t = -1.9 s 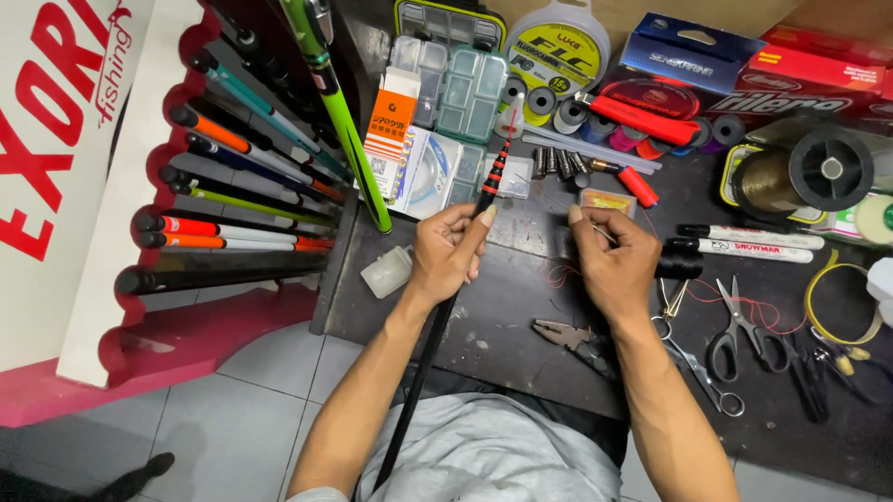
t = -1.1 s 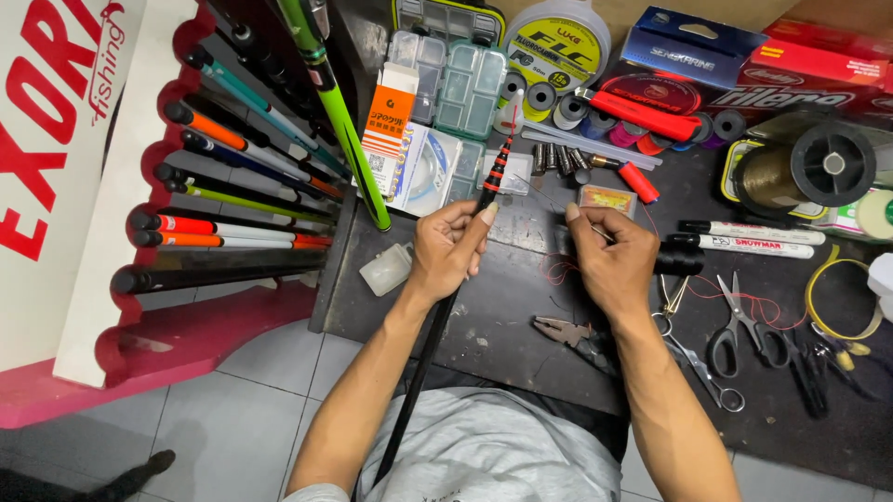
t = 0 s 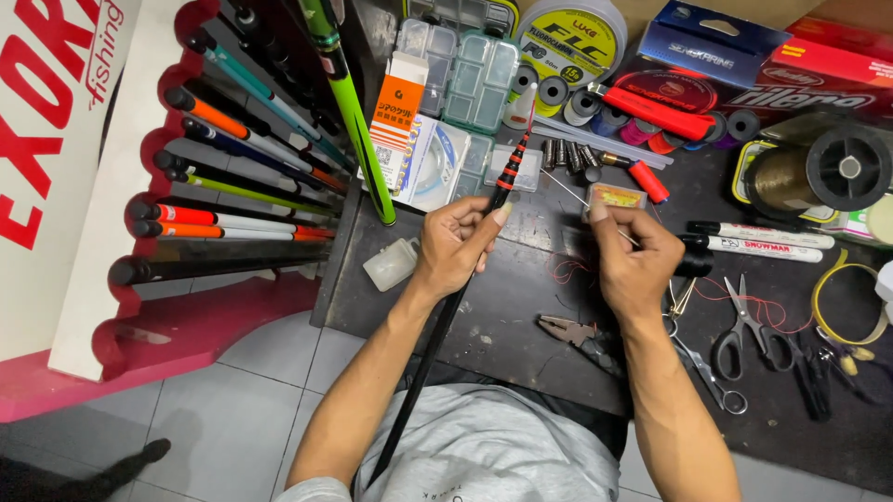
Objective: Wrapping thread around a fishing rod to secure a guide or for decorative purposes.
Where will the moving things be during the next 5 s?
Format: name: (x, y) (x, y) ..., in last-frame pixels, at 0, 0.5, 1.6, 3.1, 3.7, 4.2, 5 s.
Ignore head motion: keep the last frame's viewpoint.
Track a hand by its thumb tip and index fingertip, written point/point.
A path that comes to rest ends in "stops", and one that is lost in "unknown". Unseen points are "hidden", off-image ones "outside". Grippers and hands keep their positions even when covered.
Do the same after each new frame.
thin metal needle tool: (587, 205) (571, 220) (569, 205) (569, 215) (572, 217) (576, 205) (570, 209)
right hand: (596, 211)/(594, 217) (579, 222)/(579, 230) (580, 210)/(579, 215) (579, 217)/(578, 227) (584, 220)/(583, 231) (585, 210)/(583, 218) (578, 210)/(576, 218)

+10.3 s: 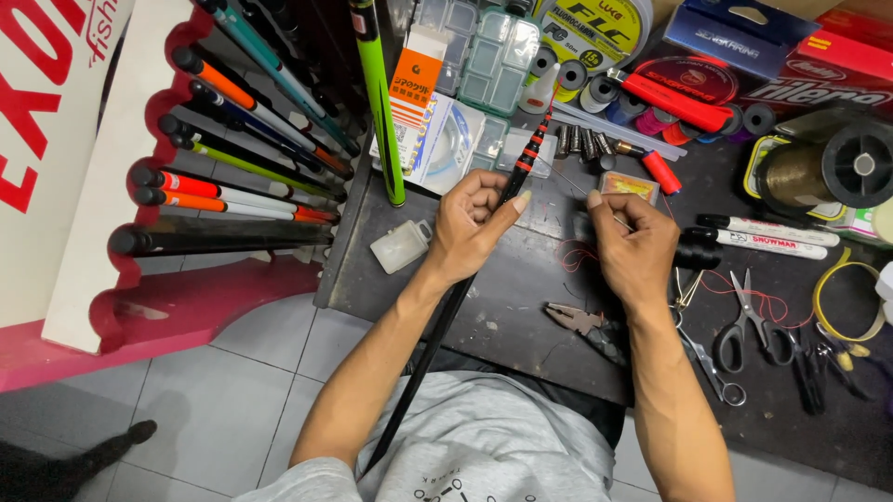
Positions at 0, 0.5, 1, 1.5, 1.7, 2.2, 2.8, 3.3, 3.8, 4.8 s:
thin metal needle tool: (586, 195) (597, 203) (582, 211) (581, 210) (577, 208) (583, 207) (591, 194) (588, 195) (604, 191) (580, 210)
right hand: (594, 197)/(592, 206) (604, 208)/(604, 216) (589, 214)/(590, 221) (587, 211)/(587, 219) (587, 210)/(586, 218) (592, 209)/(591, 218) (598, 199)/(597, 205) (593, 199)/(590, 207) (612, 197)/(610, 203) (586, 212)/(586, 221)

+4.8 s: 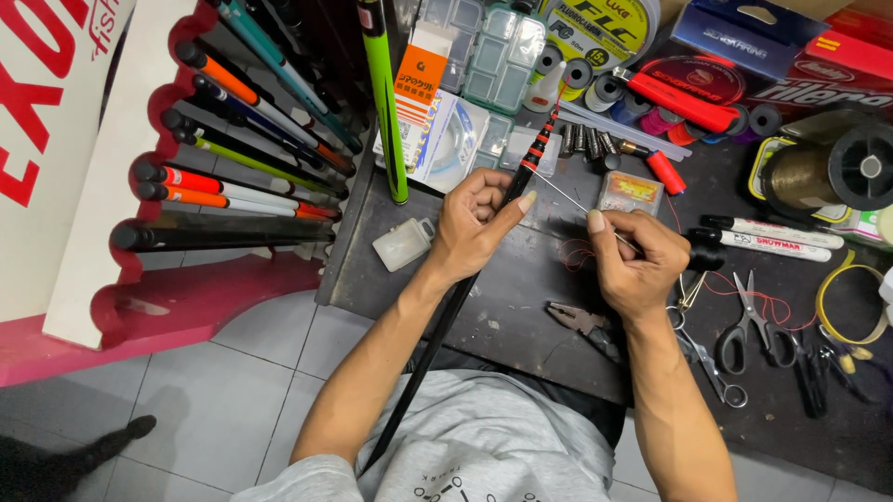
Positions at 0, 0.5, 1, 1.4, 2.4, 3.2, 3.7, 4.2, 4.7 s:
black, orange and white telescopic fishing rod: (460, 294) (460, 294) (460, 294) (459, 295) (459, 295) (456, 303) (451, 308) (457, 323) (520, 357)
thin metal needle tool: (586, 211) (588, 211) (595, 212) (613, 191) (632, 188) (642, 188) (629, 208) (557, 279) (575, 334)
left hand: (524, 201)/(515, 189) (526, 202)/(517, 189) (527, 201)/(518, 188) (527, 201)/(519, 189) (525, 202)/(518, 191) (524, 204)/(517, 193) (522, 205)/(515, 194) (532, 216)/(528, 210) (669, 237)/(642, 220)
right hand: (592, 213)/(591, 222) (595, 212)/(596, 221) (605, 212)/(605, 223) (628, 198)/(620, 208) (642, 191)/(637, 202) (639, 188)/(637, 191) (621, 221)/(613, 217) (544, 279)/(543, 268) (561, 317)/(546, 324)

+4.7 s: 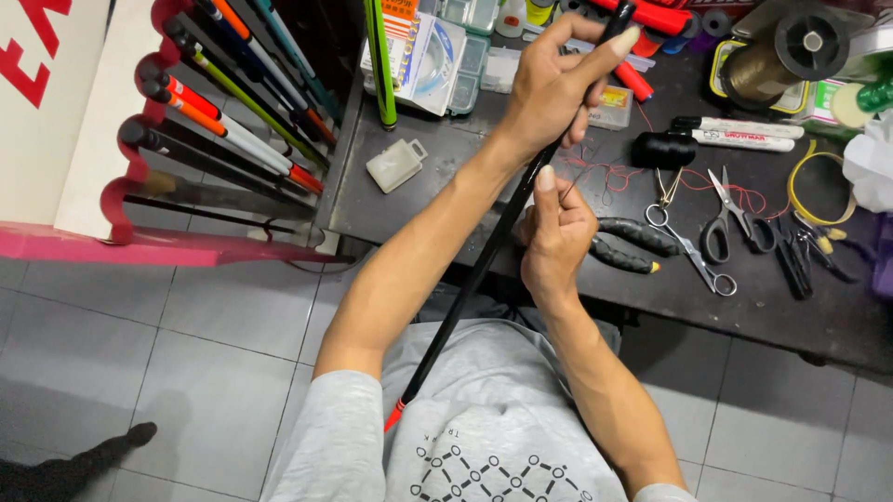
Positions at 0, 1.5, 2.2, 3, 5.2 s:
black, orange and white telescopic fishing rod: (512, 212) (587, 194) (517, 190) (513, 195) (510, 189)
thin metal needle tool: (562, 194) (733, 99) (540, 188) (623, 62) (580, 114)
left hand: (630, 38)/(608, 53) (429, 373)/(416, 387) (475, 293)/(480, 310) (479, 262)/(507, 276) unknown
right hand: (547, 175)/(535, 194) (704, 75)/(644, 109) (521, 184)/(501, 203) (597, 56)/(585, 67) (548, 120)/(529, 140)

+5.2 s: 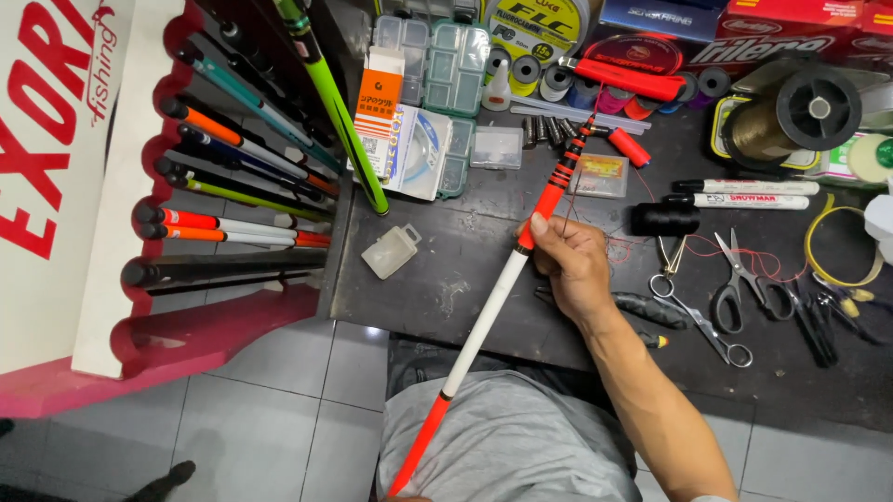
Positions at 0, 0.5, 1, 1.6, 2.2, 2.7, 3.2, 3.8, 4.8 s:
black, orange and white telescopic fishing rod: (502, 286) (498, 289) (493, 291) (477, 295) (450, 282) stops
thin metal needle tool: (569, 209) (567, 212) (563, 209) (550, 212) (585, 157) (557, 168) (549, 173) (549, 173) (566, 169)
right hand: (536, 217)/(519, 233) (533, 220)/(516, 236) (526, 222)/(515, 241) (509, 208)/(513, 231) (579, 157)/(570, 154) (559, 170)/(559, 173) (550, 172)/(550, 175) (553, 173)/(551, 173) (570, 175)/(575, 173)

